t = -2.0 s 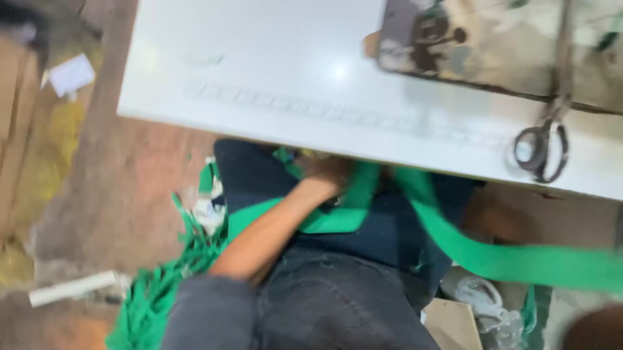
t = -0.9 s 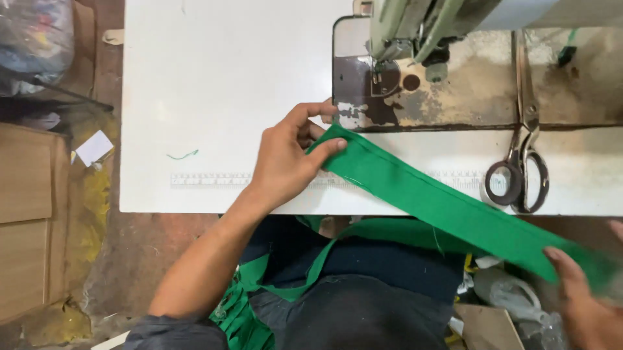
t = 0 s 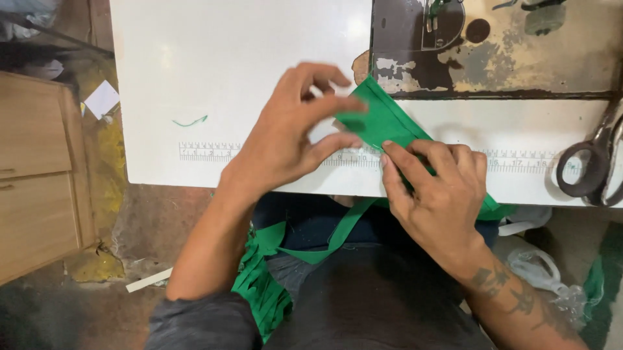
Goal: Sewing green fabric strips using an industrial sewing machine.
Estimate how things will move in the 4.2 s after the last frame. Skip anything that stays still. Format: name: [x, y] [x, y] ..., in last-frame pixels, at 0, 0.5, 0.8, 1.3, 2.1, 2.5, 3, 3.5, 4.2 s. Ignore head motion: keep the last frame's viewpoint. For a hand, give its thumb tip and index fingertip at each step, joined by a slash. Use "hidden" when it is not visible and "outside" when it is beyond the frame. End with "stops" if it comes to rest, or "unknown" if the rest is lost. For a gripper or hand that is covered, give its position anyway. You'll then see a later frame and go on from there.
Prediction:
long green fabric strip: [407, 136] [400, 129] [394, 125] [391, 124] [371, 167] [367, 156] [390, 205] [386, 195] [404, 192]
left hand: [360, 134]/[359, 100] [349, 111]/[354, 105] [349, 110]/[349, 95] [339, 87]/[336, 73] [339, 94]/[331, 79] [360, 149]/[348, 115] [387, 180]/[376, 140] [388, 178]/[382, 139] [405, 181]/[398, 142]
right hand: [386, 155]/[386, 146] [411, 153]/[383, 139] [421, 153]/[369, 137] [419, 154]/[369, 139] [347, 127]/[344, 115] [355, 205]/[352, 181] [415, 216]/[408, 204] [397, 177]/[389, 147] [407, 171]/[408, 135]

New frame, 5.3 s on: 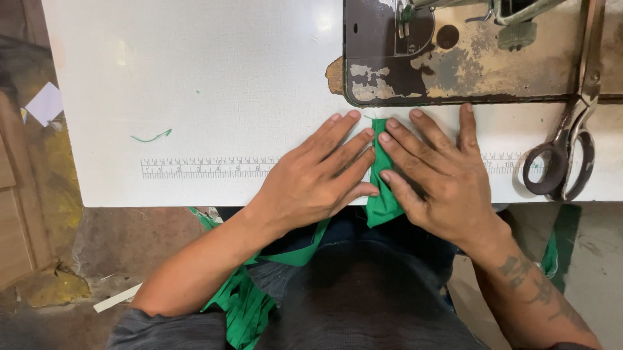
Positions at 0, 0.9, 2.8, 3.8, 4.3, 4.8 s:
long green fabric strip: [384, 194] [402, 168] [419, 162] [403, 174] [403, 146] [398, 186]
left hand: [384, 190]/[373, 151] [397, 138]/[391, 88] [401, 90]/[399, 66] [382, 186]/[381, 165] [391, 198]/[386, 187] [389, 177]/[405, 141]
right hand: [382, 171]/[380, 137] [401, 119]/[400, 77] [460, 44]/[454, 40] [412, 188]/[437, 143] [411, 196]/[397, 154] [400, 239]/[398, 202]

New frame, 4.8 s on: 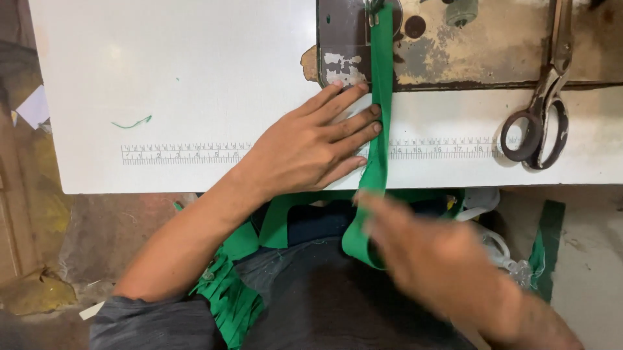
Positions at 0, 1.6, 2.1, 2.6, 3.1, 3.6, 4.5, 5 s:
long green fabric strip: [375, 170] [382, 140] [388, 139] [386, 146] [394, 148] [385, 178] [381, 176] [379, 185]
left hand: [366, 162]/[380, 127] [363, 111]/[377, 70] [333, 45]/[372, 31] [376, 41]/[383, 36] [339, 83]/[322, 98] [372, 204]/[363, 184] [367, 184]/[379, 153] [362, 184]/[383, 149]
right hand: [378, 223]/[374, 186] [382, 93]/[381, 40] [584, 23]/[588, 46] unknown

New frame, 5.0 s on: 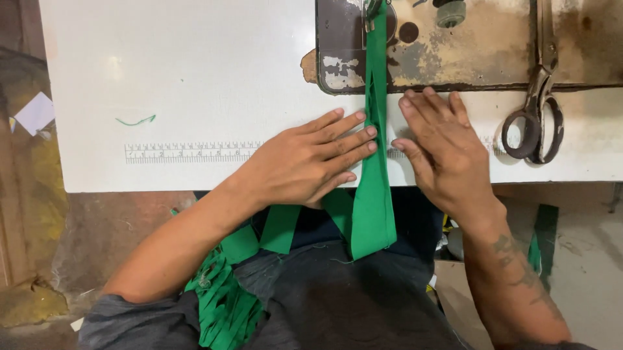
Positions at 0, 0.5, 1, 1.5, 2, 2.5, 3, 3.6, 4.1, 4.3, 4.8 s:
long green fabric strip: [374, 180] [373, 176] [373, 171] [374, 157] [375, 153] [378, 124] [379, 93] [385, 130] [381, 143] [380, 142] [382, 151]
left hand: [357, 179]/[377, 144] [354, 188]/[374, 149] [355, 188]/[375, 151] [354, 192]/[370, 155] [349, 188]/[370, 153] [355, 164]/[375, 129] [357, 122]/[376, 83] [358, 111]/[363, 88] [370, 200]/[370, 177] [371, 200]/[370, 178] [355, 164]/[375, 137]
right hand: [397, 140]/[403, 104] [380, 157]/[382, 114] [378, 158]/[381, 112] [369, 164]/[378, 110] [367, 165]/[375, 110] [369, 149]/[373, 92] [378, 105]/[377, 53] [390, 170]/[426, 142] [382, 196]/[374, 164] [381, 198]/[371, 166] [384, 203]/[371, 163]

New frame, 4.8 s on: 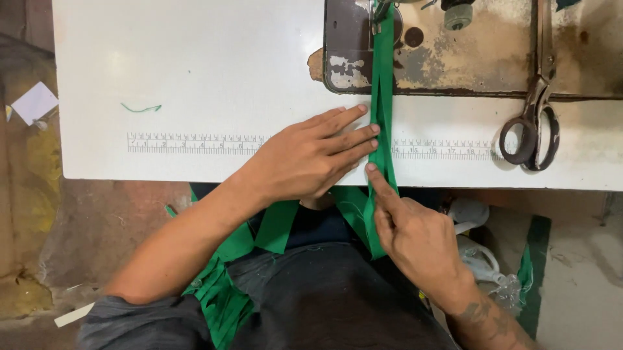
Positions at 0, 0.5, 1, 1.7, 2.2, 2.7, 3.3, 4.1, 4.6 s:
long green fabric strip: [383, 156] [379, 161] [384, 143] [382, 137] [385, 108] [387, 127] [383, 150] [377, 153] [379, 136]
left hand: [355, 167]/[376, 141] [358, 179]/[376, 148] [365, 186]/[378, 147] [359, 183]/[372, 146] [360, 140]/[372, 102] [365, 112]/[381, 82] [372, 206]/[367, 180] [370, 151]/[377, 121] [365, 158]/[375, 125]
right hand: [382, 207]/[372, 167] [386, 240]/[378, 199] [371, 158]/[380, 98] [366, 165]/[374, 107] [371, 123]/[375, 68] [367, 162]/[412, 108] [379, 192]/[386, 158] [367, 225]/[361, 182] [376, 139]/[381, 79]

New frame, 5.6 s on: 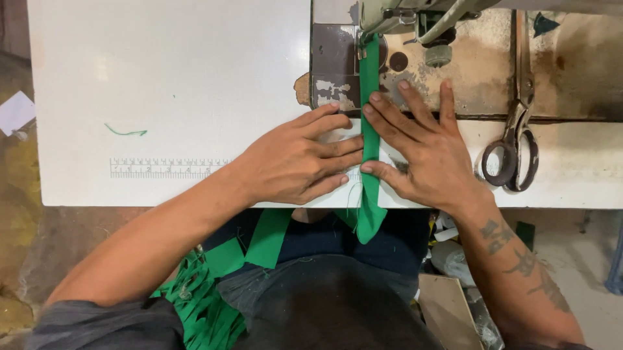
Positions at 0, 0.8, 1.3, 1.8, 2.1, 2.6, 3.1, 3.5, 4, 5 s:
long green fabric strip: [370, 156] [368, 121] [371, 153] [368, 175] [367, 164] [367, 165] [370, 164] [369, 166] [362, 179] [365, 148]
left hand: [349, 181]/[362, 153] [339, 139]/[358, 113] [352, 124]/[369, 93] [358, 222]/[352, 196] [358, 226]/[357, 203] [348, 142]/[335, 136] [342, 169]/[363, 150] [338, 163]/[364, 146] [342, 179]/[361, 151] [344, 183]/[355, 148]
right hand: [360, 168]/[365, 107] [361, 128]/[362, 75] [354, 168]/[405, 111] [366, 207]/[378, 173] [367, 209]/[357, 175] [372, 211]/[357, 174] [368, 211]/[361, 197] [367, 213]/[356, 180] [361, 279]/[338, 238] [365, 164]/[360, 118]

